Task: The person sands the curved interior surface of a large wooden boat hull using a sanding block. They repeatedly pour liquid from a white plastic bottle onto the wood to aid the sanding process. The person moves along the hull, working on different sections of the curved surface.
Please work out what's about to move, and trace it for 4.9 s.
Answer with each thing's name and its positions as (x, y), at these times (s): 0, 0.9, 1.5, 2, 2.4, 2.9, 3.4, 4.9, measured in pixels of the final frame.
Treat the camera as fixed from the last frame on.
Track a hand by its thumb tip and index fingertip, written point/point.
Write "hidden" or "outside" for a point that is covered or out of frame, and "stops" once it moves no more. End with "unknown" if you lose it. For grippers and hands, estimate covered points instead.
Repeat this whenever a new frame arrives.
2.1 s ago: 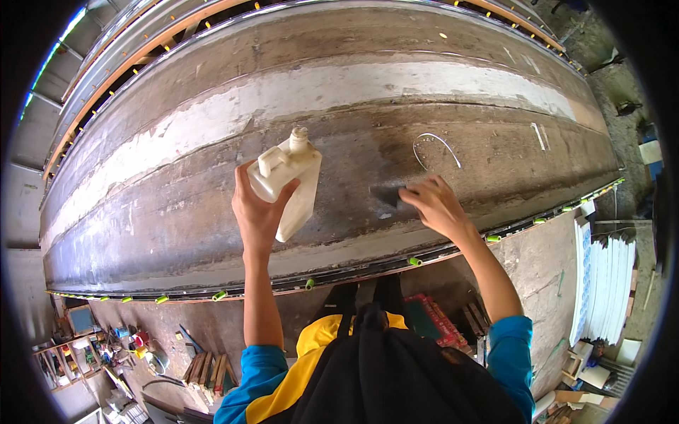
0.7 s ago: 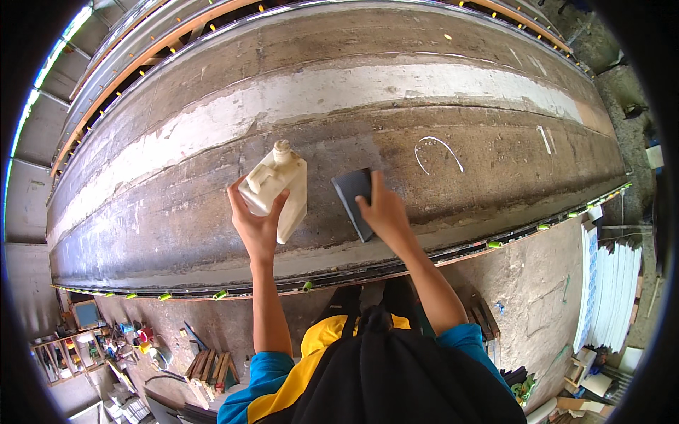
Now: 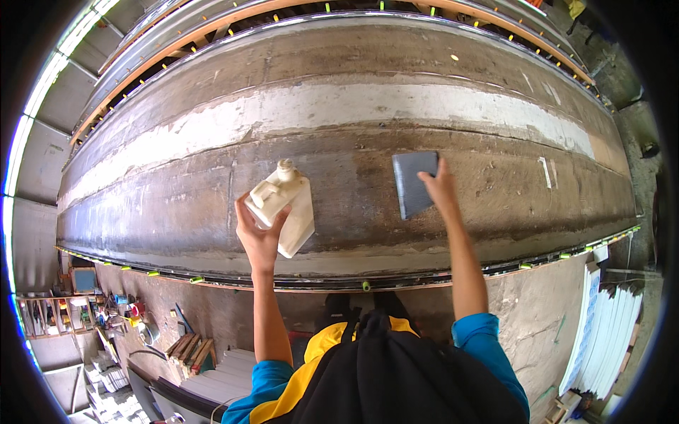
white plastic bottle: (282, 206) (266, 180) (265, 157) (280, 146) (309, 126) (358, 126) (376, 111) (237, 145)
dark flat sanding block: (415, 182) (373, 170) (427, 150) (406, 146) (427, 160) (467, 194) (481, 191) (345, 139)
left hand: (287, 207)/(256, 193) (271, 184)/(244, 166) (271, 163)/(250, 139) (285, 151)/(266, 122) (336, 134)/(327, 102) (385, 144)/(400, 132) (405, 129)/(418, 112) (241, 149)/(219, 139)
right hand: (417, 173)/(435, 158) (376, 179)/(383, 165) (428, 162)/(438, 138) (402, 153)/(409, 140) (426, 178)/(441, 160) (465, 200)/(488, 192) (481, 196)/(501, 189) (346, 145)/(346, 137)

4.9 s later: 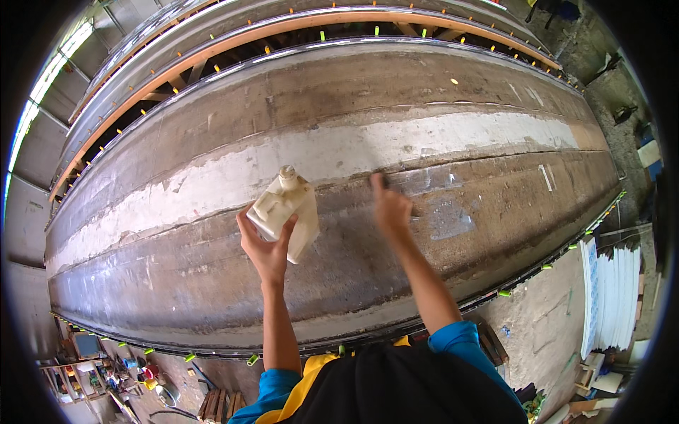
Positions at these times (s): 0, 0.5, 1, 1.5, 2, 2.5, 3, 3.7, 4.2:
white plastic bottle: (286, 211) (281, 213) (285, 218) (308, 216) (307, 223) (287, 239) (282, 239) (295, 238) (314, 247)
dark flat sanding block: (379, 181) (402, 183) (477, 188) (438, 186) (410, 186) (399, 187) (432, 208) (422, 221) (433, 247)
left hand: (294, 216)/(259, 204) (288, 216)/(254, 207) (292, 222)/(259, 211) (313, 219)/(277, 204) (315, 226)/(279, 214) (297, 242)/(262, 231) (289, 244)/(255, 233) (303, 242)/(268, 228) (312, 252)/(274, 237)
right hand: (382, 188)/(379, 179) (401, 187)/(402, 177) (481, 180)/(488, 159) (450, 202)/(443, 185) (427, 196)/(415, 180) (400, 188)/(415, 171) (432, 206)/(453, 185) (428, 220)/(442, 195) (436, 246)/(423, 240)

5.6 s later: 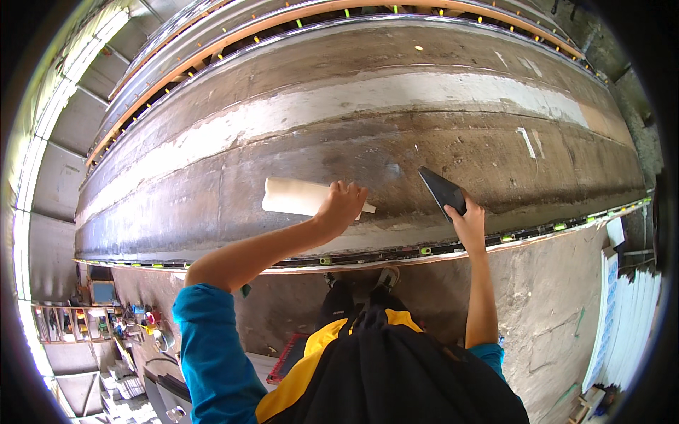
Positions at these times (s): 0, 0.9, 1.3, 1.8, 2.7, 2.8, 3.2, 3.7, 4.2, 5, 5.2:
white plastic bottle: (311, 198) (228, 200) (207, 193) (218, 187) (222, 182) (223, 184) (240, 189) (239, 193) (250, 194) (250, 203) (242, 220)
dark flat sanding block: (442, 193) (359, 171) (312, 176) (346, 167) (324, 159) (340, 158) (335, 161) (393, 156) (387, 192) (332, 156) (348, 218)
left hand: (339, 211)/(356, 191) (232, 200)/(207, 187) (212, 196)/(192, 182) (223, 189)/(205, 175) (227, 185)/(207, 174) (228, 186)/(207, 176) (244, 188)/(221, 180) (245, 194)/(221, 186) (254, 197)/(230, 187) (254, 209)/(226, 200) (249, 222)/(219, 218)
right hand: (449, 206)/(456, 189) (359, 179)/(372, 158) (322, 182)/(326, 164) (352, 175)/(363, 153) (325, 155)/(343, 135) (342, 153)/(361, 134) (334, 158)/(341, 134) (386, 151)/(405, 139) (385, 183)/(406, 162) (337, 163)/(330, 156) (358, 220)/(345, 212)

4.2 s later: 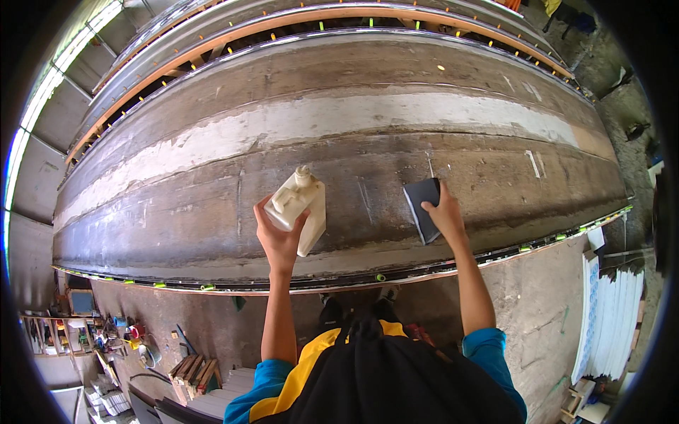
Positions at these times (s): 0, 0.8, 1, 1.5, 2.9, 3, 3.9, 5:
white plastic bottle: (299, 207) (304, 218) (294, 237) (310, 251) (324, 202) (319, 205) (294, 215) (301, 219)
dark flat sanding block: (423, 208) (372, 169) (391, 233) (414, 238) (435, 197) (420, 205) (382, 195) (380, 209)
left hand: (305, 211)/(274, 198) (310, 225)/(273, 214) (304, 240)/(264, 235) (320, 254)/(278, 251) (332, 211)/(297, 191) (326, 214)/(291, 195) (304, 222)/(267, 209) (313, 231)/(279, 214)
right hand: (423, 199)/(441, 180) (376, 177)/(369, 169) (401, 235)/(390, 228) (428, 237)/(414, 235) (440, 213)/(441, 200) (426, 221)/(428, 212) (385, 188)/(408, 172) (391, 203)/(405, 184)

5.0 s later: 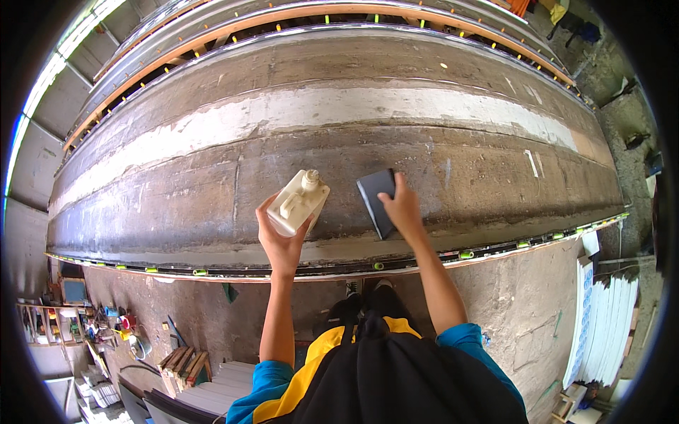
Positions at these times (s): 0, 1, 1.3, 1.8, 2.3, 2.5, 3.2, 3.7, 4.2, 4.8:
white plastic bottle: (299, 202) (332, 210) (407, 190) (437, 192) (423, 146) (417, 132) (430, 181) (356, 130) (331, 128) (338, 127)
dark flat sanding block: (378, 199) (448, 197) (458, 200) (512, 192) (512, 181) (511, 177) (489, 166) (416, 136) (431, 130) (435, 138)
left hand: (311, 216)/(277, 196) (343, 217)/(307, 204) (415, 201)/(401, 173) (457, 199)/(468, 181) (443, 158)/(451, 134) (439, 140)/(445, 114) (451, 183)/(445, 156) (366, 133)/(334, 118) (338, 130)/(307, 120) (345, 130)/(315, 119)
right hand: (389, 193)/(404, 175) (446, 190)/(459, 174) (461, 192)/(476, 178) (519, 190)/(526, 186) (519, 179)/(523, 176) (517, 175)/(522, 172) (491, 166)/(501, 153) (431, 142)/(433, 133) (436, 135)/(437, 128) (442, 142)/(439, 130)

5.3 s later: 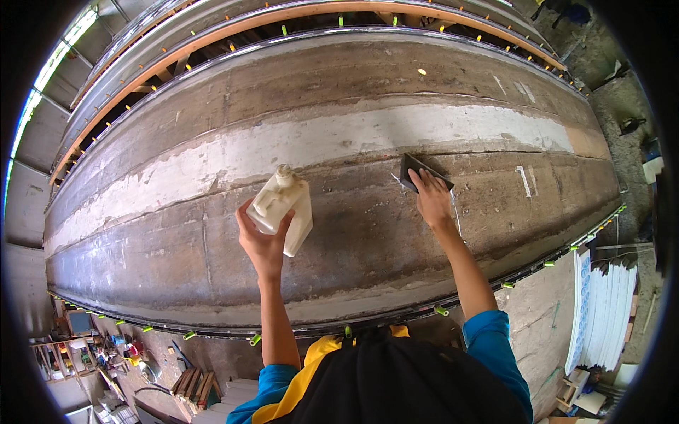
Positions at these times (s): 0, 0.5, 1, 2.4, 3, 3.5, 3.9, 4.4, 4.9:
white plastic bottle: (282, 207) (297, 215) (319, 226) (337, 239) (328, 241) (287, 247) (283, 247) (294, 257) (321, 250)
dark flat sanding block: (421, 174) (406, 177) (419, 192) (457, 224) (432, 231) (441, 219) (350, 258) (449, 213) (421, 214)
left hand: (291, 211)/(257, 200) (303, 221)/(266, 210) (328, 234)/(291, 223) (344, 251)/(308, 228) (334, 251)/(301, 225) (297, 256)/(262, 237) (290, 255)/(255, 238) (303, 265)/(266, 249) (332, 256)/(292, 246)
right hand: (420, 190)/(410, 171) (417, 193)/(401, 177) (436, 203)/(422, 191) (459, 241)/(463, 228) (433, 242)/(440, 236) (436, 232)/(449, 216) (356, 270)/(361, 257) (445, 211)/(461, 191) (431, 217)/(429, 203)

